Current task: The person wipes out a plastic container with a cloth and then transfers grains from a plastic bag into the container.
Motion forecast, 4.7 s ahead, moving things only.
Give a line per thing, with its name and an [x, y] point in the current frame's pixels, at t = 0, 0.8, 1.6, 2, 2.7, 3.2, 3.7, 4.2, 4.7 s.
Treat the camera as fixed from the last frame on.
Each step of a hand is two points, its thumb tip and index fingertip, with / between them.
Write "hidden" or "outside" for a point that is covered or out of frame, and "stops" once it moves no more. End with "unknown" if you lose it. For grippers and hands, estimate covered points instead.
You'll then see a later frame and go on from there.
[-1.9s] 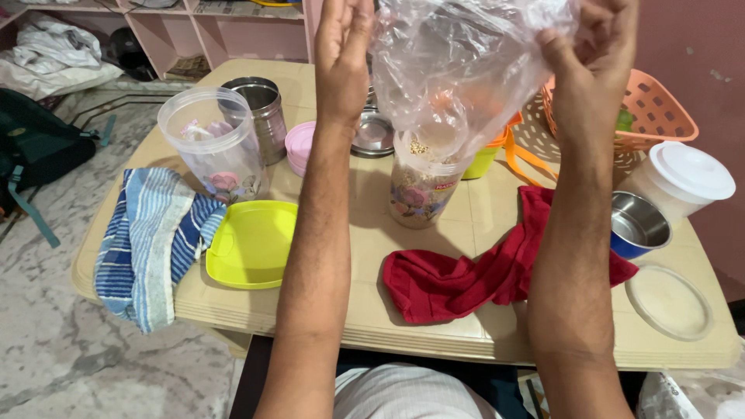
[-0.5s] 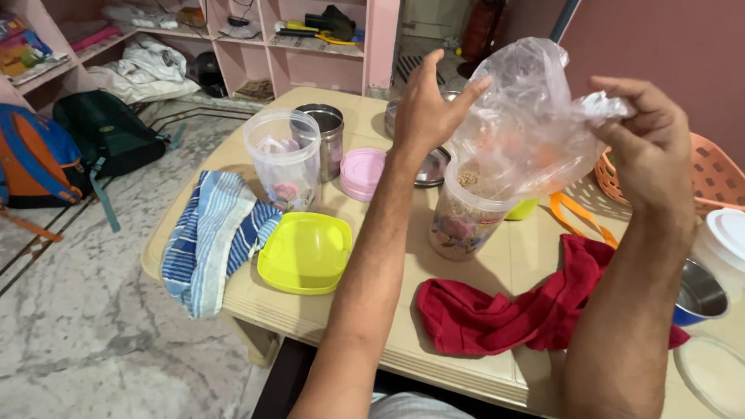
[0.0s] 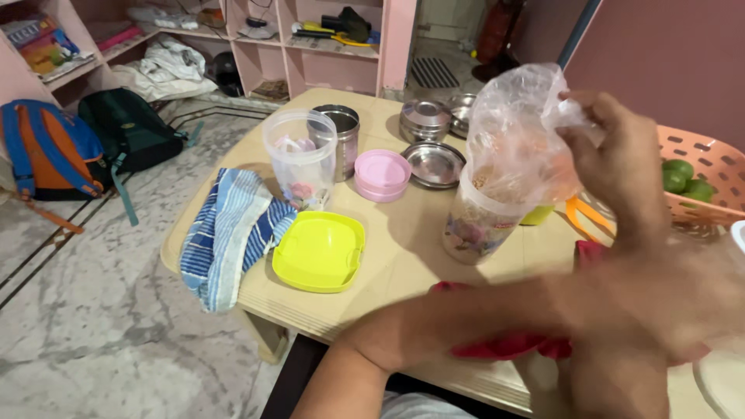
clear plastic bag: [524, 134] [532, 133] [542, 130] [536, 130] [540, 118] [543, 116] [533, 120] [527, 125] [523, 124]
left hand: [638, 181]/[647, 146] [506, 112]/[457, 70] [511, 129]/[499, 86] [514, 125]/[479, 70] [514, 110]/[501, 96] [506, 108]/[490, 95] [499, 131]/[488, 136] [505, 130]/[485, 135] [508, 118]/[489, 122]
right hand: [562, 126]/[570, 91] [588, 133]/[582, 115] [574, 131]/[588, 96] [562, 150]/[571, 144] [545, 175]/[565, 164] [555, 149]/[556, 136] [540, 144]/[541, 148] [533, 149]/[533, 151] [547, 119]/[540, 124]

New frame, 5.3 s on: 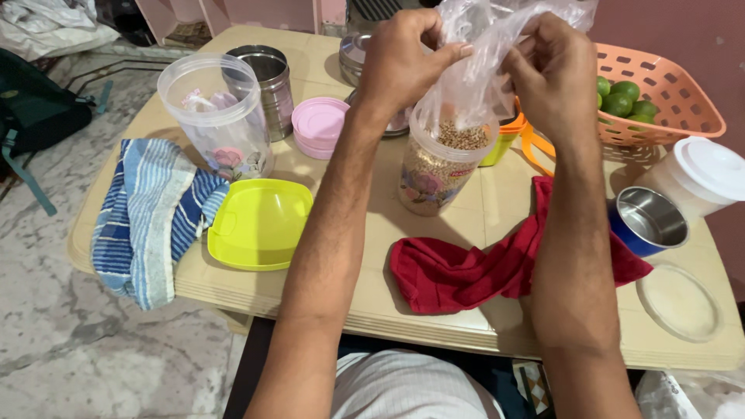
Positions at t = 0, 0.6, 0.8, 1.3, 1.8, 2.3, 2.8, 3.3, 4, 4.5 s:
left hand: [469, 45]/[438, 49] [466, 76]/[448, 50] [459, 64]/[443, 43] [441, 61]/[432, 48] [457, 66]/[446, 50] [459, 66]/[447, 49] [461, 64]/[450, 49] [462, 63]/[450, 48] [455, 53]/[441, 46] [464, 40]/[453, 56]
right hand: [504, 52]/[506, 49] [494, 55]/[523, 44] [483, 59]/[526, 45] [481, 101]/[481, 82] [489, 100]/[487, 91] [477, 112]/[478, 102] [474, 85]/[470, 88] [463, 113]/[473, 109] [473, 116]/[480, 111] [492, 66]/[517, 45]

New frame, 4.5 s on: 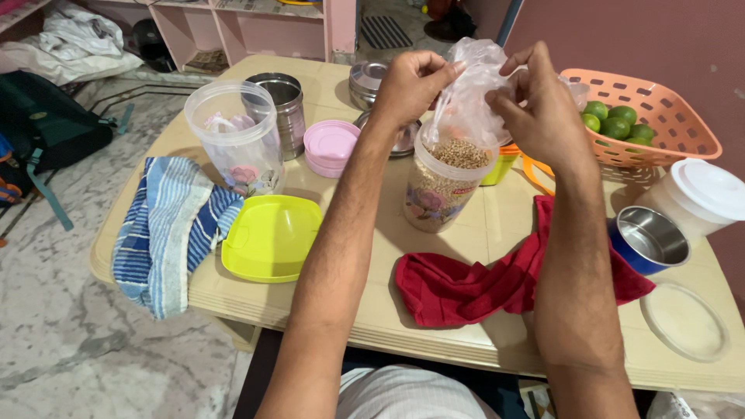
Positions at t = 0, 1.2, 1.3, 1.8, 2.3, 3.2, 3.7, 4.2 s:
clear plastic bag: [475, 91] [480, 95] [481, 91] [486, 94] [491, 77] [484, 79] [475, 82] [500, 90]
left hand: [461, 68]/[452, 82] [453, 109]/[447, 103] [460, 106]/[447, 98] [456, 84]/[463, 96] [466, 95]/[464, 100] [454, 77]/[451, 82] [449, 71]/[443, 78] [468, 133]/[484, 90]
right hand: [488, 91]/[510, 73] [493, 116]/[503, 98] [496, 113]/[503, 96] [506, 96]/[501, 70] [464, 127]/[469, 104] [457, 148]/[460, 110] [484, 123]/[491, 111] [500, 109]/[497, 111]

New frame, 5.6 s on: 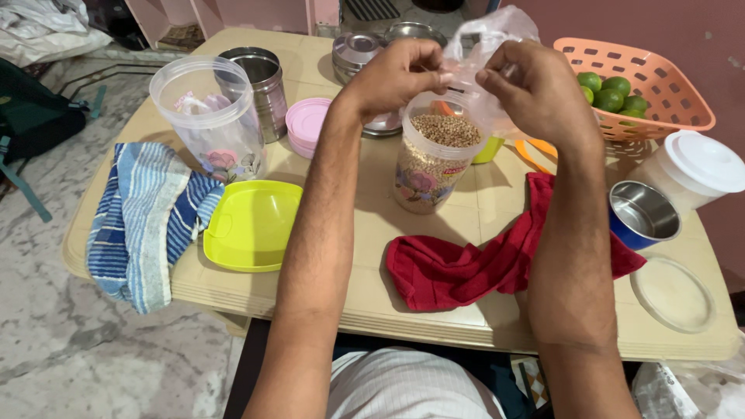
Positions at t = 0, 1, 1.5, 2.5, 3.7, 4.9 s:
clear plastic bag: [483, 61] [481, 52] [531, 55] [521, 54] [643, 122] hidden
left hand: [457, 85]/[446, 84] [446, 12]/[443, 8] [507, 47]/outside [482, 76]/[485, 74] [637, 110]/[669, 75] outside
right hand: [483, 73]/[496, 79] [464, 111]/outside [609, 0]/outside outside [645, 164]/[663, 102] outside/[703, 405]

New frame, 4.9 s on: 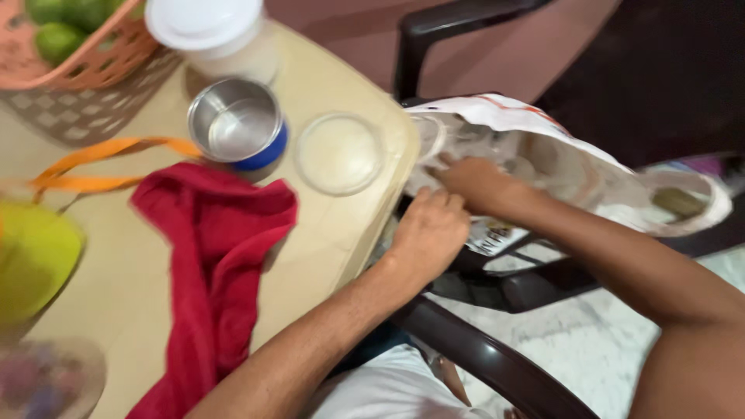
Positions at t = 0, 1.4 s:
left hand: [451, 226]/[450, 222] outside
right hand: [455, 198]/[429, 169] [102, 97]/[99, 95]

